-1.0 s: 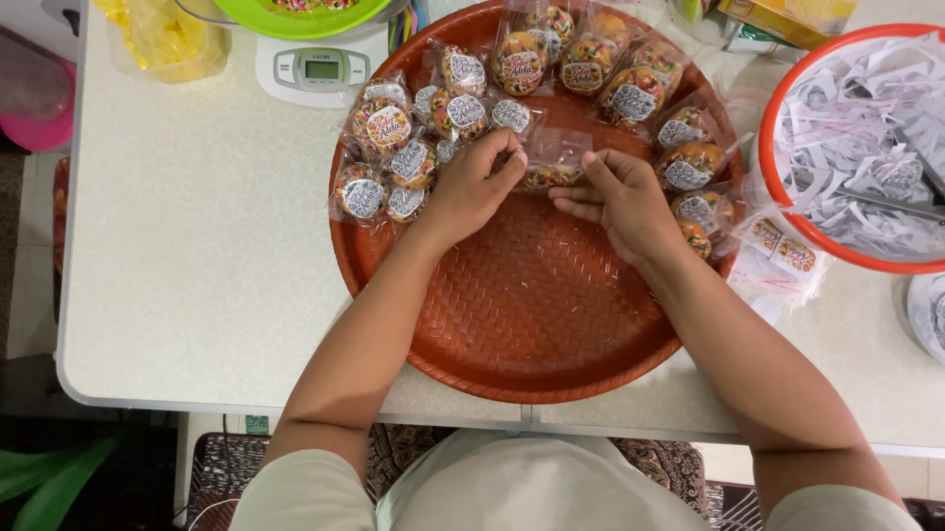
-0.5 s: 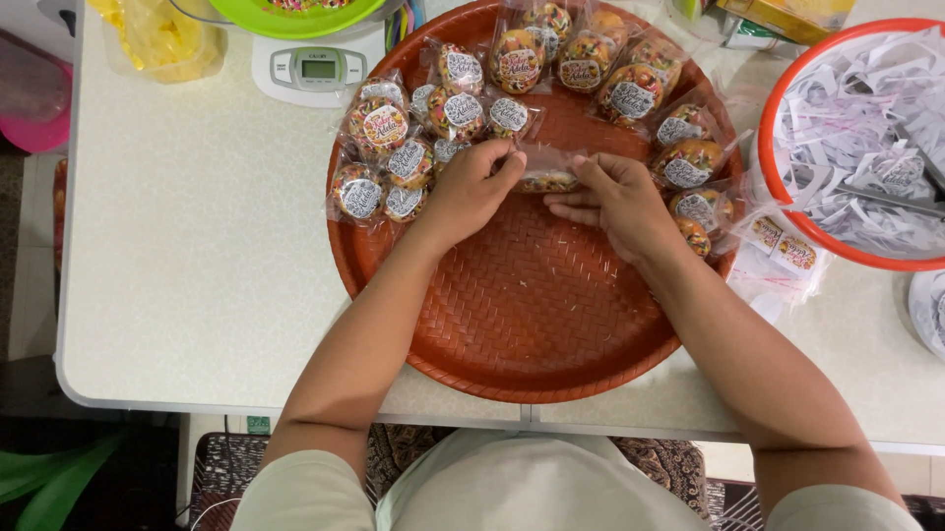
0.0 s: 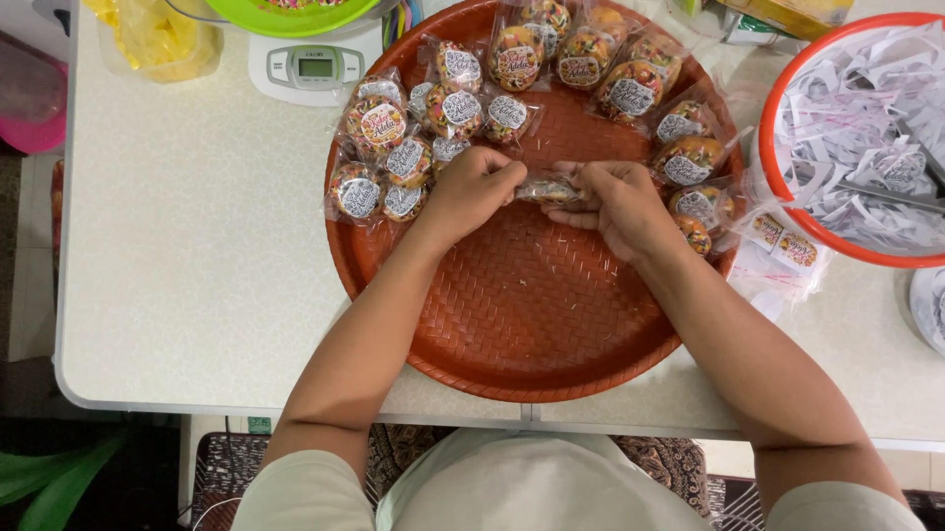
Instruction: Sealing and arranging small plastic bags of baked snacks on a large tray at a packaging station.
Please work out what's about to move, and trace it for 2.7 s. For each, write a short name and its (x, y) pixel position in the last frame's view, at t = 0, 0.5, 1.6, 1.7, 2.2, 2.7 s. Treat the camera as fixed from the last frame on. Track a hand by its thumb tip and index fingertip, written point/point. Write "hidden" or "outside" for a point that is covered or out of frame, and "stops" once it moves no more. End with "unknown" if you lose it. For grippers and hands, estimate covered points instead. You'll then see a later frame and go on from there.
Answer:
clear bag with sprinkle cookie and label: (548, 189) (552, 189) (524, 122) (476, 87) (394, 60) (398, 65)
left hand: (527, 176)/(513, 205) (504, 184)/(548, 176) (506, 122)/(498, 79) (462, 98)/(466, 77) (461, 111)/(431, 55) (524, 155)/(533, 143)
right hand: (572, 183)/(561, 188) (577, 177)/(578, 192) (563, 161)/(562, 176) (564, 163)/(568, 159) (623, 141)/(683, 79) (649, 152)/(695, 125)

